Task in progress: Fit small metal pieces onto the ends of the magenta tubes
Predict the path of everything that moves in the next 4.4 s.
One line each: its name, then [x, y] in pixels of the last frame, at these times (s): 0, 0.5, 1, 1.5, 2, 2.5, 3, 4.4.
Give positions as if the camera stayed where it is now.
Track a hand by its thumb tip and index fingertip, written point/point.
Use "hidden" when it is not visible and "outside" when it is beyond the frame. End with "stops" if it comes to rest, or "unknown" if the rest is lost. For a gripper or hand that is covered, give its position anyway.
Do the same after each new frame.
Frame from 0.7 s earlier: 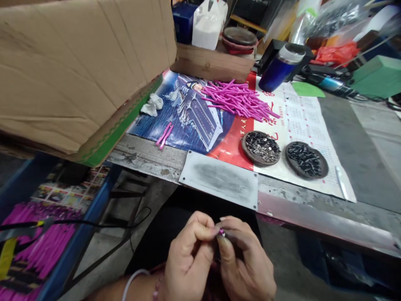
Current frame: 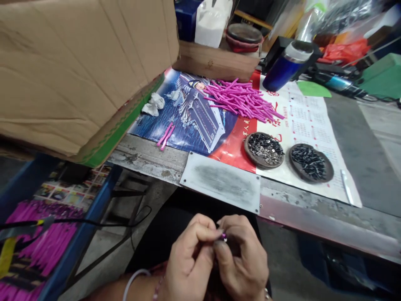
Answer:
magenta tube: [222, 237] [217, 209] [233, 198] [247, 190] [233, 212] [229, 219] [224, 227] [212, 232]
small metal piece: [225, 239] [218, 211] hidden hidden hidden hidden hidden [216, 232]
left hand: [216, 238]/[222, 247] [205, 209]/[216, 216] [238, 187]/[247, 194] [246, 190]/[251, 195] [239, 218]/[239, 218] [222, 227]/[231, 232] [215, 232]/[223, 232] [208, 233]/[213, 236]
right hand: [220, 235]/[221, 243] [265, 211]/[256, 220] [270, 234]/[260, 243] [250, 214]/[249, 220] [237, 212]/[232, 218] [231, 217]/[230, 239] [234, 221]/[230, 231] [218, 218]/[217, 236]

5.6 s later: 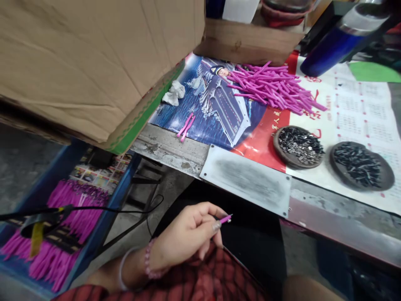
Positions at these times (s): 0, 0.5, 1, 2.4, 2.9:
magenta tube: [224, 220] [222, 218] [212, 210] [192, 226] hidden
crumpled white cloth: [174, 93] [174, 93] [174, 93] [202, 230] [202, 227]
small metal piece: [229, 220] [227, 218] [217, 211] [205, 209] hidden
left hand: [225, 222]/[228, 222] [222, 217]/[226, 219] [211, 209]/[216, 212] [201, 214]/[208, 216] [203, 225]/[212, 228]

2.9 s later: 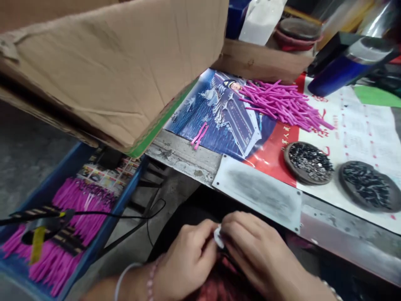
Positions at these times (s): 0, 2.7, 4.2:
crumpled white cloth: [219, 237] [190, 101] [190, 101]
magenta tube: hidden [251, 115] [196, 123]
left hand: [215, 235]/[224, 238] [246, 121]/[243, 123] [203, 127]/[194, 128]

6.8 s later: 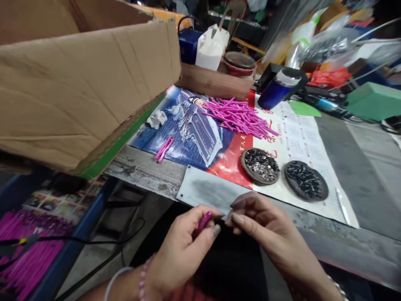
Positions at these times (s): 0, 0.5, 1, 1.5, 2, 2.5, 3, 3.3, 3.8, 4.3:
magenta tube: [204, 222] [199, 223] [194, 216] [196, 214] [201, 219] [200, 225] [204, 236] [209, 252] [213, 260] [215, 255]
small dark metal piece: [227, 217] [215, 219] [211, 218] [207, 222] [213, 227] [215, 232] [217, 239] [224, 250] hidden hidden
left hand: [216, 225]/[223, 221] [214, 224]/[217, 226] [208, 217]/[209, 226] [215, 219]/[209, 227] [220, 225]/[212, 233] [213, 227]/[211, 241] [212, 234]/[213, 238] [207, 254]/[210, 264] [206, 257]/[206, 270] [207, 254]/[211, 253]
right hand: [233, 213]/[234, 209] [217, 214]/[215, 212] [216, 213]/[210, 212] [212, 230]/[207, 221] [216, 238]/[211, 227] [219, 228]/[216, 249] [218, 240]/[218, 251] [227, 247]/[226, 257] [220, 265]/[217, 277] [220, 264]/[219, 263]

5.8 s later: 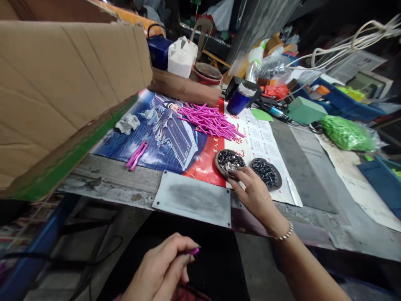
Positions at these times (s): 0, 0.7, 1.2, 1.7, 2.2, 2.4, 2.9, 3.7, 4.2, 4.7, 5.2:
magenta tube: [193, 252] [191, 235] [197, 233] [198, 238] [202, 239] [202, 243] [203, 250] [196, 248] [192, 245] [197, 252] [202, 244]
left hand: [185, 252]/[198, 253] [190, 232]/[195, 236] [198, 233]/[199, 232] [200, 241]/[201, 236] [198, 247]/[202, 253] [194, 254]/[201, 262] [195, 257]/[202, 265] [185, 257]/[194, 261] [183, 256]/[191, 261] [190, 260]/[198, 270] [190, 206]/[198, 210]
right hand: [231, 178]/[227, 175] [225, 187]/[229, 192] [209, 236]/[201, 234] [205, 244]/[205, 242] [202, 246]/[202, 244] [201, 248]/[201, 249] [208, 252]/[200, 253] [193, 254]/[194, 248] [192, 249]/[189, 252] [203, 241]/[196, 261] [210, 263]/[207, 266]

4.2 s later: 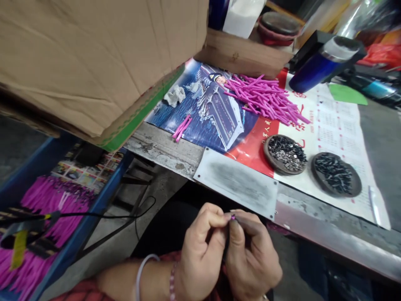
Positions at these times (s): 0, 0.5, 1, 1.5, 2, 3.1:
magenta tube: [232, 218] [237, 226] [243, 221] [248, 216] [252, 211] [244, 226]
left hand: [222, 224]/[232, 231] [230, 230]/[238, 241] [230, 183]/[237, 190] [238, 184]/[245, 192] [251, 215]/[252, 217] [233, 231]/[245, 231]
right hand: [232, 221]/[229, 223] [247, 218]/[234, 233] [249, 240]/[244, 241] [248, 236]/[245, 240] [254, 214]/[252, 219] [261, 221]/[251, 230]

